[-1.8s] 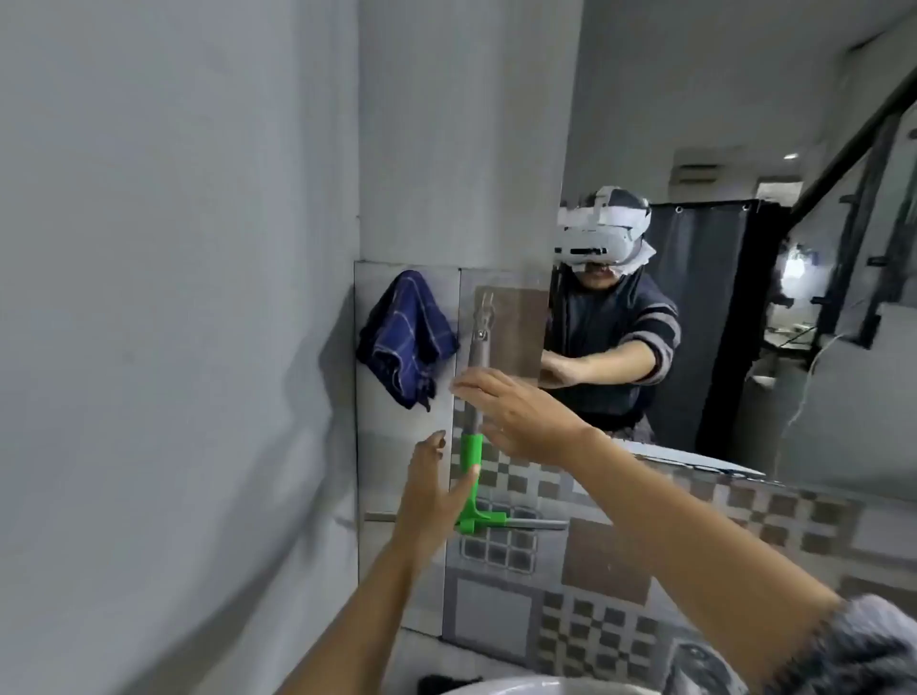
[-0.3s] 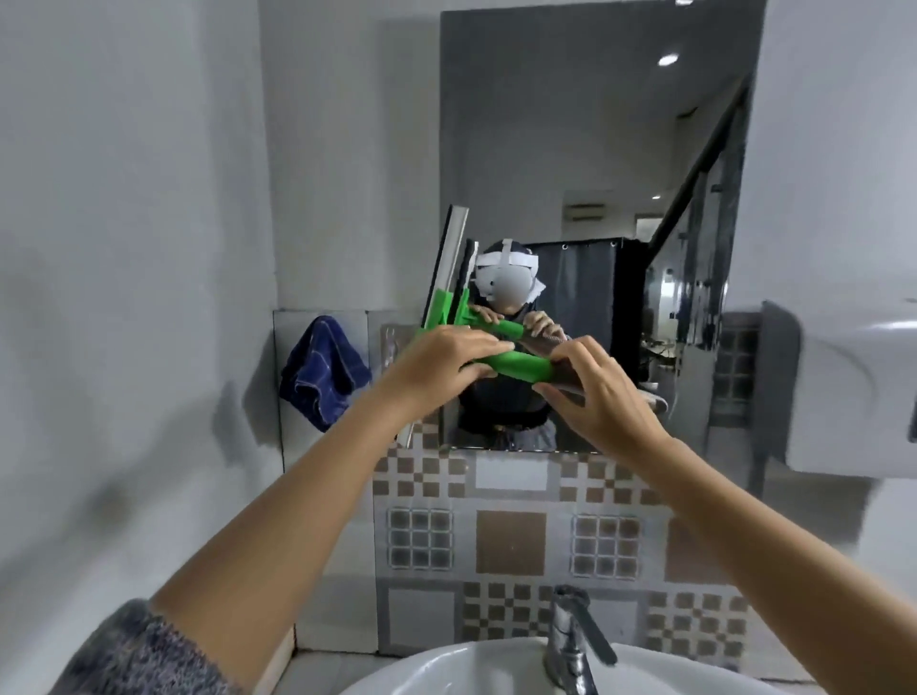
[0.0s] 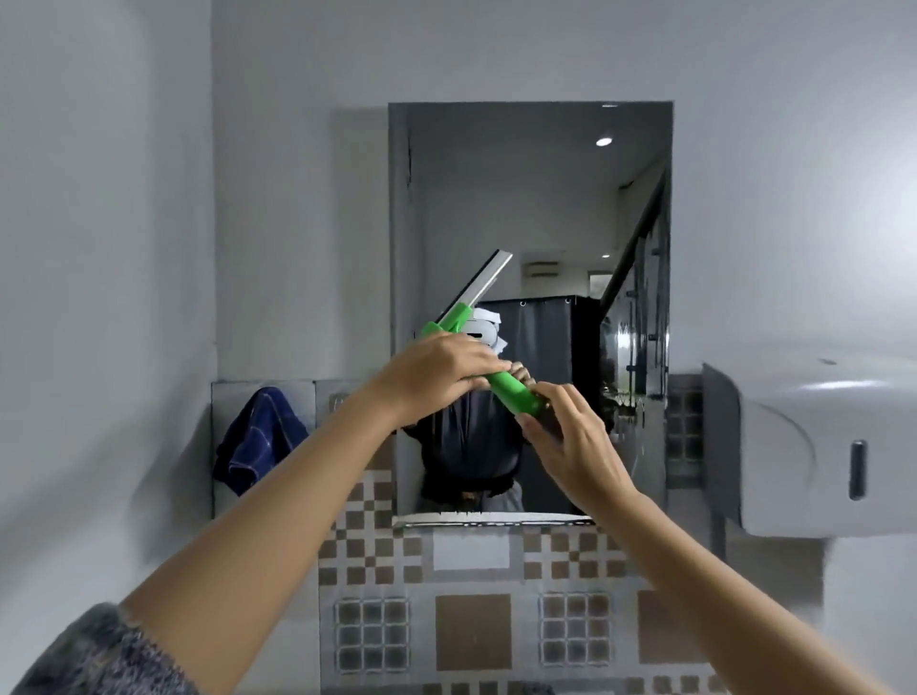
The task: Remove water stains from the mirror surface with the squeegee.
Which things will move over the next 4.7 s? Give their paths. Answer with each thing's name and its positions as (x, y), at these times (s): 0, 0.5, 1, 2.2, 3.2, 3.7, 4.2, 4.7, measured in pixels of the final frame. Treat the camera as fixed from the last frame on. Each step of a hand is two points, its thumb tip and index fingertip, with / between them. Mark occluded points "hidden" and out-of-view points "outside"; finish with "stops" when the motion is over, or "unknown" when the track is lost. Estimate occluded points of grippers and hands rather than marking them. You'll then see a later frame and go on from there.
green and gray squeegee: (504, 385) (471, 253) (438, 199) (441, 191) (630, 217) (631, 266) (614, 320) (547, 342)
left hand: (482, 383)/(507, 358) (455, 286)/(445, 253) (454, 395)/(414, 355) (448, 403)/(416, 358) (447, 411)/(417, 363) (447, 411)/(416, 360) (446, 407)/(419, 364) (442, 415)/(415, 363)
right hand: (518, 415)/(528, 389) (502, 279)/(499, 245) (467, 199)/(456, 181) (473, 189)/(463, 174) (669, 227)/(660, 222) (652, 292)/(650, 283) (614, 349)/(617, 344) (529, 350)/(539, 363)

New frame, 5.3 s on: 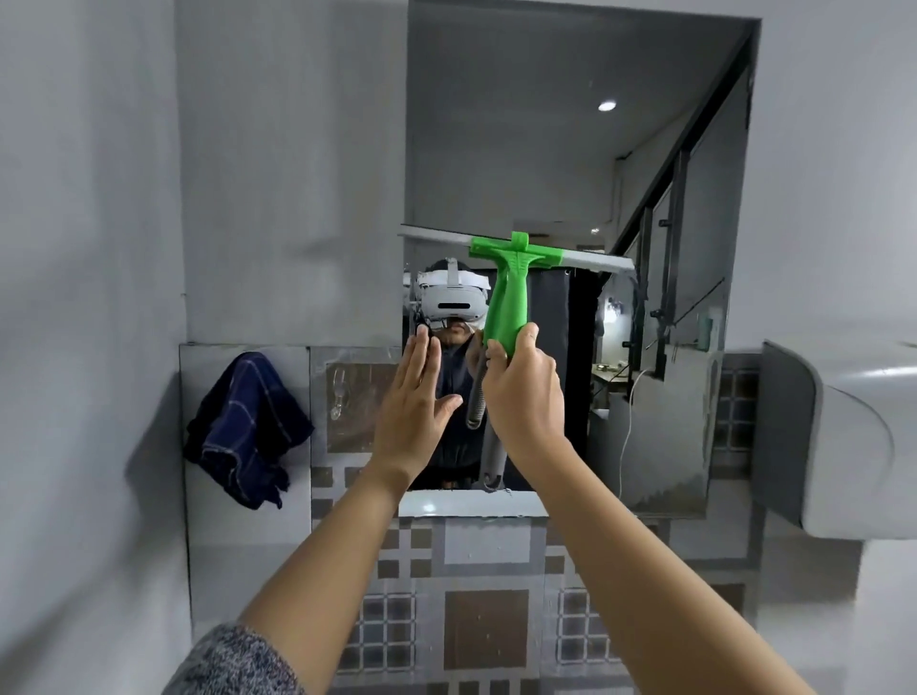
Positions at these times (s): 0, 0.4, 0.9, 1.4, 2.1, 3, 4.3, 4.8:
green and gray squeegee: (507, 301) (516, 316) (561, 315) (649, 332) (655, 406) (618, 436) (502, 366) (532, 365)
left hand: (459, 400)/(432, 340) (462, 406)/(434, 356) (469, 426)/(429, 379) (468, 427)/(433, 378) (456, 445)/(421, 390) (466, 448)/(445, 383) (447, 465)/(424, 410) (449, 465)/(424, 414)
right hand: (500, 339)/(533, 319) (523, 359)/(546, 325) (587, 338)/(593, 296) (687, 364)/(683, 328) (673, 445)/(690, 402) (591, 463)/(591, 472) (515, 410)/(529, 375) (559, 400)/(558, 356)

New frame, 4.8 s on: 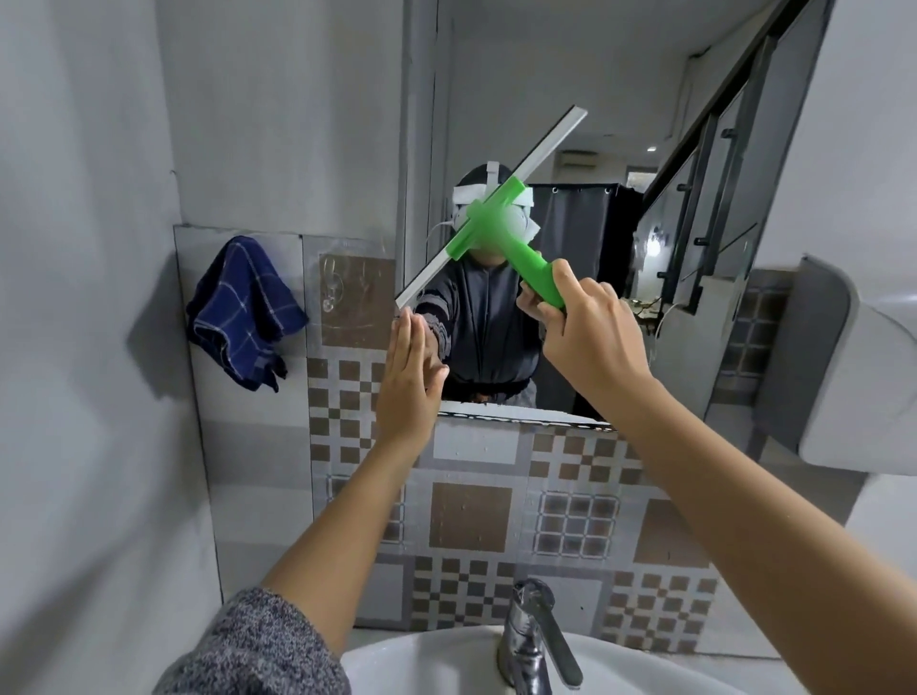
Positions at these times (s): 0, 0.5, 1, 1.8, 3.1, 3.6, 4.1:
green and gray squeegee: (529, 264) (540, 257) (593, 263) (691, 359) (483, 389) (491, 403) (576, 428)
left hand: (440, 366)/(416, 313) (443, 366)/(416, 315) (441, 369)/(417, 311) (453, 229)/(431, 170) (411, 229)/(409, 169) (423, 256)/(411, 196) (444, 294)/(413, 241)
right hand: (553, 303)/(558, 256) (569, 294)/(571, 246) (636, 296)/(629, 248) (693, 397)/(718, 361) (456, 428)/(494, 401) (485, 444)/(517, 402) (598, 472)/(603, 428)

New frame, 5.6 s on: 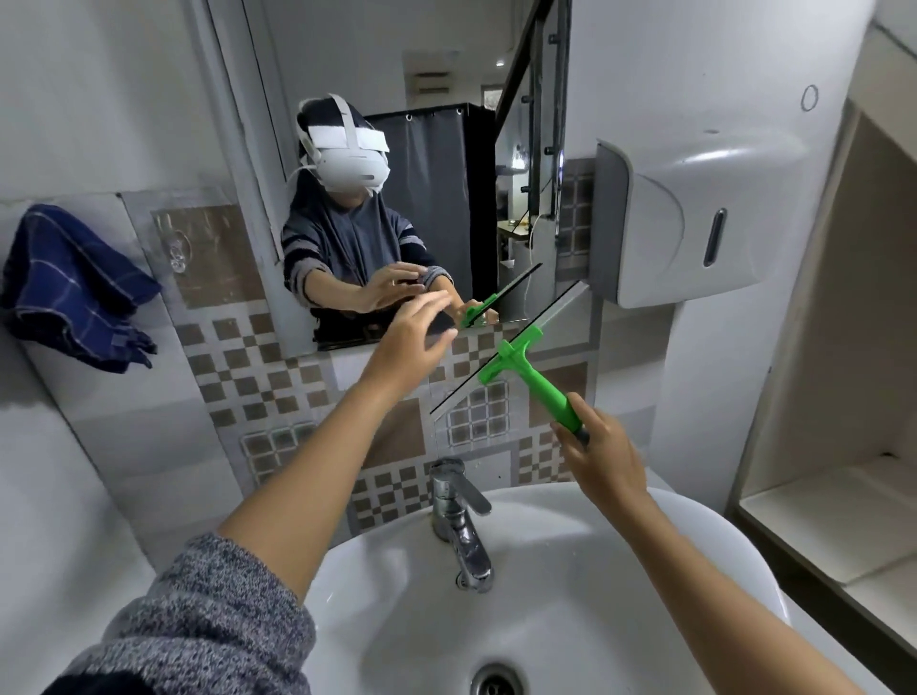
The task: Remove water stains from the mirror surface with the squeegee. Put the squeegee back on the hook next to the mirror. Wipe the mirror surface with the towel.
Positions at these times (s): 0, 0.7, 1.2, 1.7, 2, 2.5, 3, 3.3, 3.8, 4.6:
green and gray squeegee: (546, 390) (463, 369) (267, 371) (138, 413) (127, 419) (162, 404) (176, 397) (158, 398) (81, 395) (81, 395)
blue plaid towel: (75, 288) (75, 288) (75, 288) (75, 288) (75, 288) (75, 288) (75, 288) (75, 288) (75, 288) (99, 282)
left hand: (452, 327)/(448, 292) (441, 378)/(449, 343) (300, 388)/(281, 355) (206, 435)/(188, 396) (202, 452)/(170, 417) (228, 443)/(196, 410) (234, 430)/(207, 401) (145, 399)/(155, 382) outside (34, 213)/(49, 201)
right hand: (553, 424)/(560, 401) (494, 373)/(478, 332) (338, 338)/(370, 283) (198, 379)/(249, 305) (175, 406)/(188, 325) (204, 405)/(203, 336) (212, 400)/(210, 337) (204, 369)/(202, 322) (53, 291)/(85, 261) (103, 193)/(62, 191)

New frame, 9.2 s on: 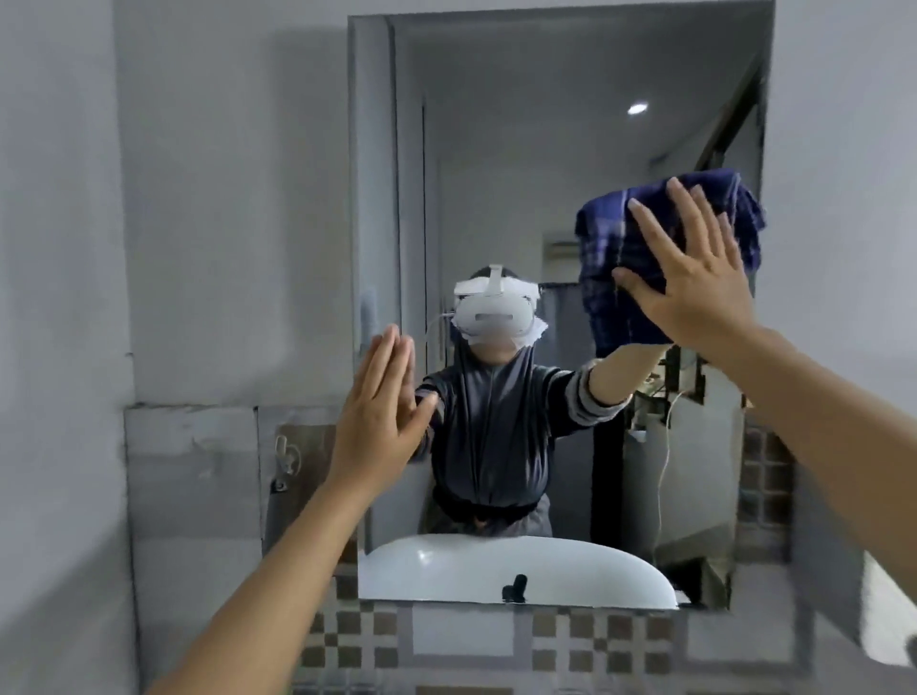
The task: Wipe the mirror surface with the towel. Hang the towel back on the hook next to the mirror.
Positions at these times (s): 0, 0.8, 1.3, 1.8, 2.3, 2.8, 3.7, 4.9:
blue plaid towel: (663, 261) (463, 358) (604, 397) (549, 496) (512, 538) (596, 583) (467, 590) outside
left hand: (434, 393)/(404, 335) (389, 258)/(380, 207) (406, 279)/(385, 226) (408, 349)/(396, 298) (407, 367)/(393, 317) (413, 409)/(397, 360) (400, 578)/(395, 557) outside/(335, 680)
right hand: (613, 268)/(633, 198) (411, 364)/(430, 304) (575, 422)/(569, 362) (499, 475)/(543, 436) (490, 572)/(457, 528) (562, 576)/(610, 542) (429, 597)/(438, 549) outside

